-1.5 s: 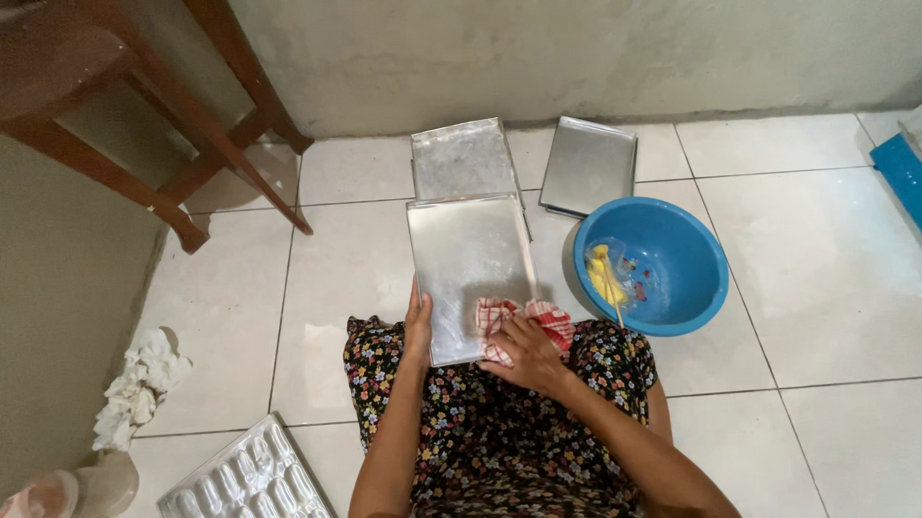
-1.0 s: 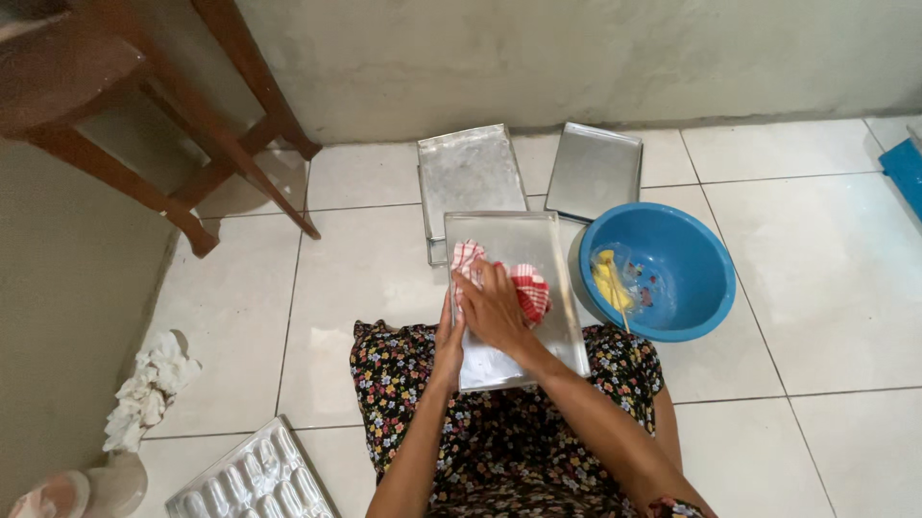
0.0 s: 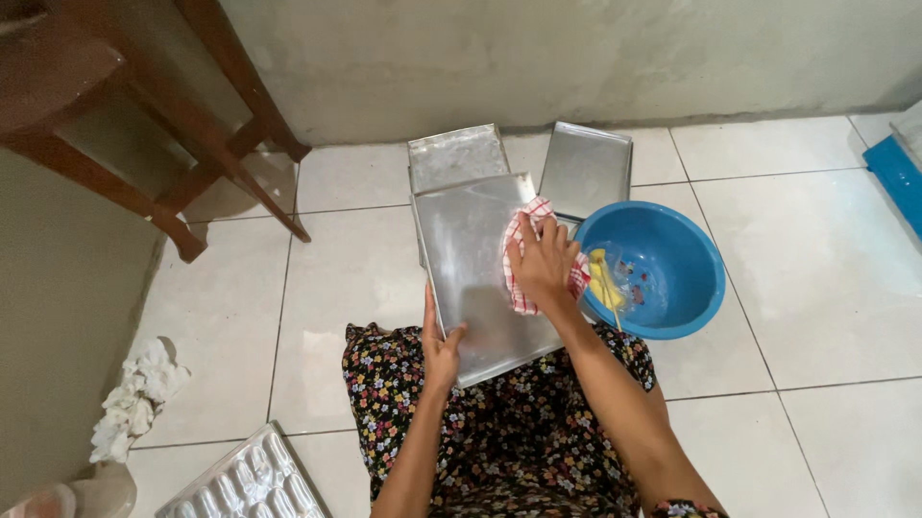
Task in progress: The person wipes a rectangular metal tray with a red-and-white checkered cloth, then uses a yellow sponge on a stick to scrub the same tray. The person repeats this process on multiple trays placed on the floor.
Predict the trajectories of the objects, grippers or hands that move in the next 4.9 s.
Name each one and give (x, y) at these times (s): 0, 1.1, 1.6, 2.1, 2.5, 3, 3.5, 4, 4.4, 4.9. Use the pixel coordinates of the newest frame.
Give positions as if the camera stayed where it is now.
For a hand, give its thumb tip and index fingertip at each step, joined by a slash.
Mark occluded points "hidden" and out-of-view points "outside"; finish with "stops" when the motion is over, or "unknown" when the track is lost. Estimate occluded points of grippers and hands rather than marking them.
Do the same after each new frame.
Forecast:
rectangular metal baking tray: (493, 278) (497, 282) (496, 284) (512, 294) (509, 287) (457, 245) (472, 258) (468, 283) (457, 284) (458, 278)
red-and-white checkered cloth: (542, 256) (491, 281) (539, 250) (549, 242) (551, 259) (522, 293) (485, 348) (528, 347) (525, 348) (565, 351)
left hand: (469, 328)/(428, 282) (459, 303)/(440, 277) (464, 322)/(432, 283) (474, 338)/(447, 292) (476, 330)/(450, 283) (439, 295)/(402, 265) (435, 293)/(411, 272) (426, 301)/(409, 282) (429, 306)/(409, 286) (428, 301)/(403, 281)
right hand: (512, 244)/(521, 218) (459, 272)/(451, 245) (511, 236)/(518, 212) (533, 215)/(541, 202) (538, 232)/(544, 216) (498, 294)/(507, 260) (458, 381)/(448, 354) (504, 367)/(495, 350) (507, 362)/(495, 341) (533, 344)/(535, 324)

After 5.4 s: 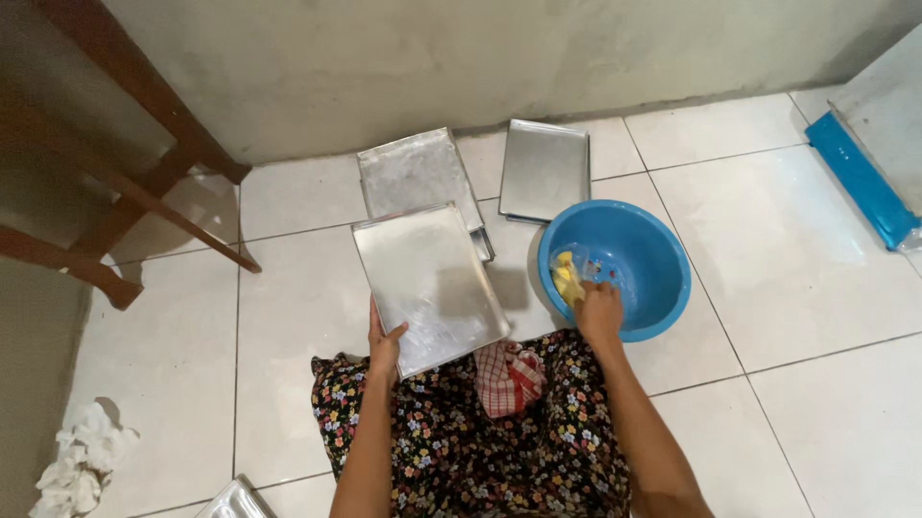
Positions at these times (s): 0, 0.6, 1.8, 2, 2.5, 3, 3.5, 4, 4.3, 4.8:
rectangular metal baking tray: (429, 288) (443, 301) (448, 338) (449, 340) (460, 332) (474, 329) stops
yellow sponge on a stick: (573, 279) (560, 278) (411, 305) (433, 297) (493, 276) (458, 291) (435, 301) (505, 295) (465, 307) (424, 322)
left hand: (406, 323)/(370, 293) (418, 334)/(381, 308) (423, 374)/(388, 344) (427, 375)/(392, 346) (435, 371)/(397, 340) (451, 366)/(412, 333) stops
right hand: (575, 304)/(583, 285) (585, 313)/(577, 301) (438, 324)/(435, 311) (463, 318)/(458, 307) (521, 305)/(514, 285) (474, 333)/(471, 311) (455, 333)/(456, 319) (523, 297)/(527, 315) (479, 339)/(480, 328) (446, 361)/(441, 340)

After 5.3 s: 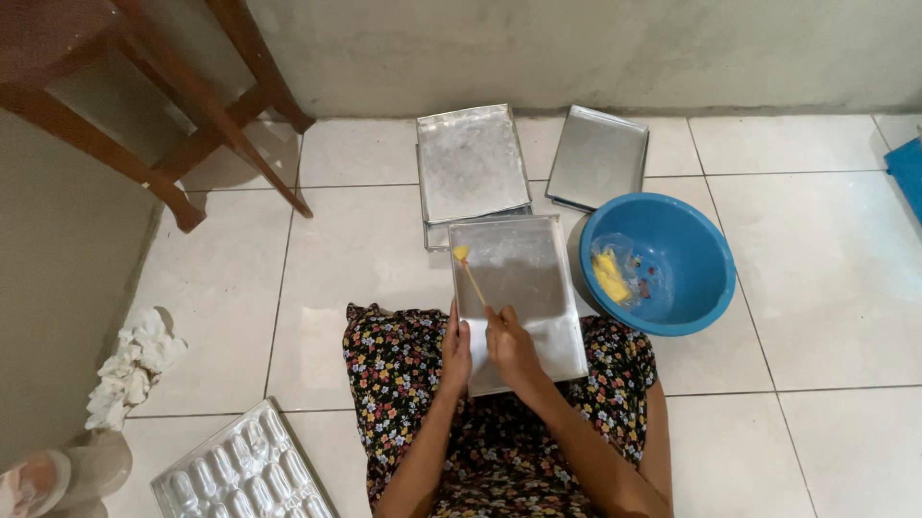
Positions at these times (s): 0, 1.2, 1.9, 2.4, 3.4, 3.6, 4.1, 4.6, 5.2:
rectangular metal baking tray: (516, 302) (516, 303) (504, 299) (492, 287) (471, 272) (469, 270) (485, 266) (498, 272) (504, 280)
yellow sponge on a stick: (473, 281) (477, 269) (547, 239) (547, 257) (556, 333) (557, 336) (537, 326) (547, 313) (525, 302)
left hand: (465, 322)/(454, 298) (471, 323)/(456, 298) (453, 327)/(438, 303) (444, 318)/(430, 296) (428, 305)/(411, 287) (429, 302)/(410, 285) (443, 293)/(424, 275) (453, 294)/(435, 274) (471, 305)/(447, 279)
right hand: (486, 331)/(484, 308) (495, 319)/(492, 294) (555, 278)/(556, 257) (559, 299)/(557, 281) (573, 377)/(568, 353) (582, 377)/(571, 360) (561, 367)/(552, 346) (571, 350)/(567, 338) (549, 340)/(540, 323)

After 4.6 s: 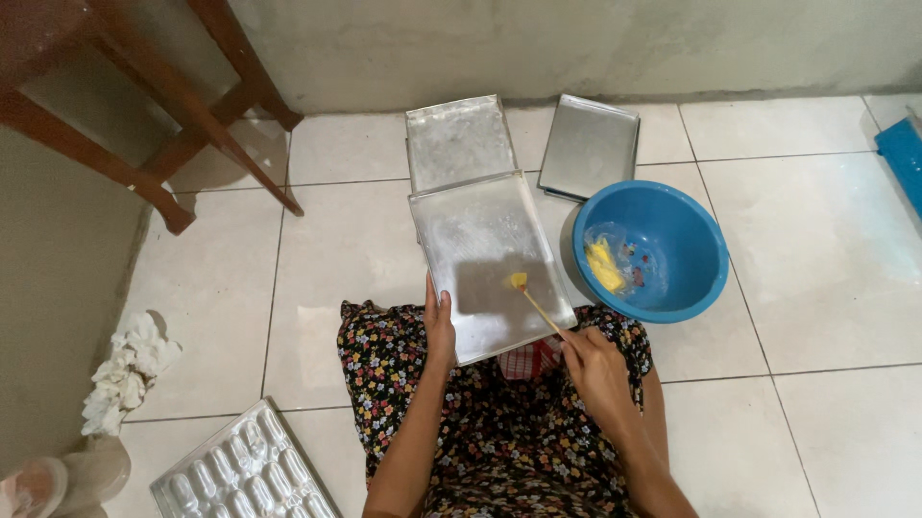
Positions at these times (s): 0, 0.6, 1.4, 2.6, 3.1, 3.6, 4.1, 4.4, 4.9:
rectangular metal baking tray: (490, 266) (496, 274) (495, 273) (492, 262) (486, 265) (510, 278) (497, 265) stops
yellow sponge on a stick: (539, 307) (517, 296) (486, 311) (489, 288) (487, 329) (487, 251) (471, 318) (487, 358) (515, 348)
left hand: (445, 290)/(427, 271) (464, 300)/(439, 275) (458, 296)/(436, 275) (428, 292)/(432, 271) (426, 290)/(424, 274) (450, 298)/(448, 277) (434, 289)/(435, 271) (431, 279)/(429, 262) (433, 281)/(435, 261)
right hand: (564, 343)/(560, 331) (543, 333)/(533, 316) (507, 340)/(511, 346) (522, 325)/(513, 309) (515, 374)/(509, 353) (513, 291)/(505, 275) (499, 363)/(491, 351) (535, 387)/(515, 368) (575, 348)/(556, 352)

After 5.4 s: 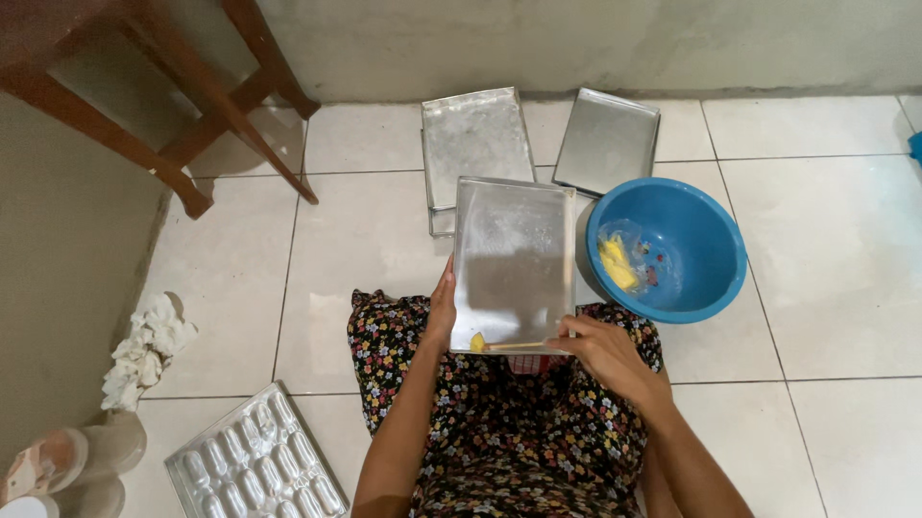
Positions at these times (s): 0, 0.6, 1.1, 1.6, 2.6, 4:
rectangular metal baking tray: (514, 266) (480, 255) (471, 249) (508, 267) (488, 254) (512, 267)
yellow sponge on a stick: (513, 345) (576, 325) (563, 298) (562, 225) (560, 326) (568, 288)
left hand: (447, 276)/(451, 259) (413, 266)/(415, 251) (412, 274)/(411, 259) (441, 280)/(441, 264) (429, 280)/(426, 266) (449, 282)/(449, 266)
right hand: (570, 341)/(556, 351) (639, 329)/(621, 332) (611, 340)/(593, 314) (592, 273)/(583, 250) (599, 377)/(584, 345) (607, 340)/(592, 311)

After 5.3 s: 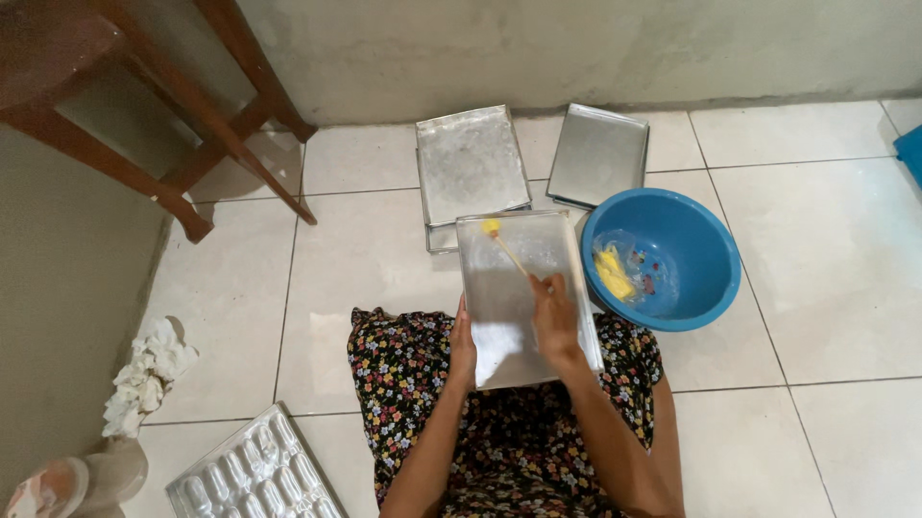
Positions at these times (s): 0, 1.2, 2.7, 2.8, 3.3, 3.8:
rectangular metal baking tray: (527, 298) (505, 306) (500, 311) (492, 304) (471, 277) (469, 275)
yellow sponge on a stick: (510, 253) (513, 269) (459, 292) (456, 284) (473, 244) (444, 233)
left hand: (463, 312)/(463, 295) (466, 324)/(454, 310) (451, 336)/(452, 328) (447, 325)/(445, 317) (429, 305)/(427, 296) (429, 301)/(429, 290)
right hand: (539, 305)/(530, 278) (532, 299)/(528, 284) (478, 325)/(473, 312) (478, 317)/(473, 302) (498, 261)/(494, 258) (468, 255)/(463, 245)

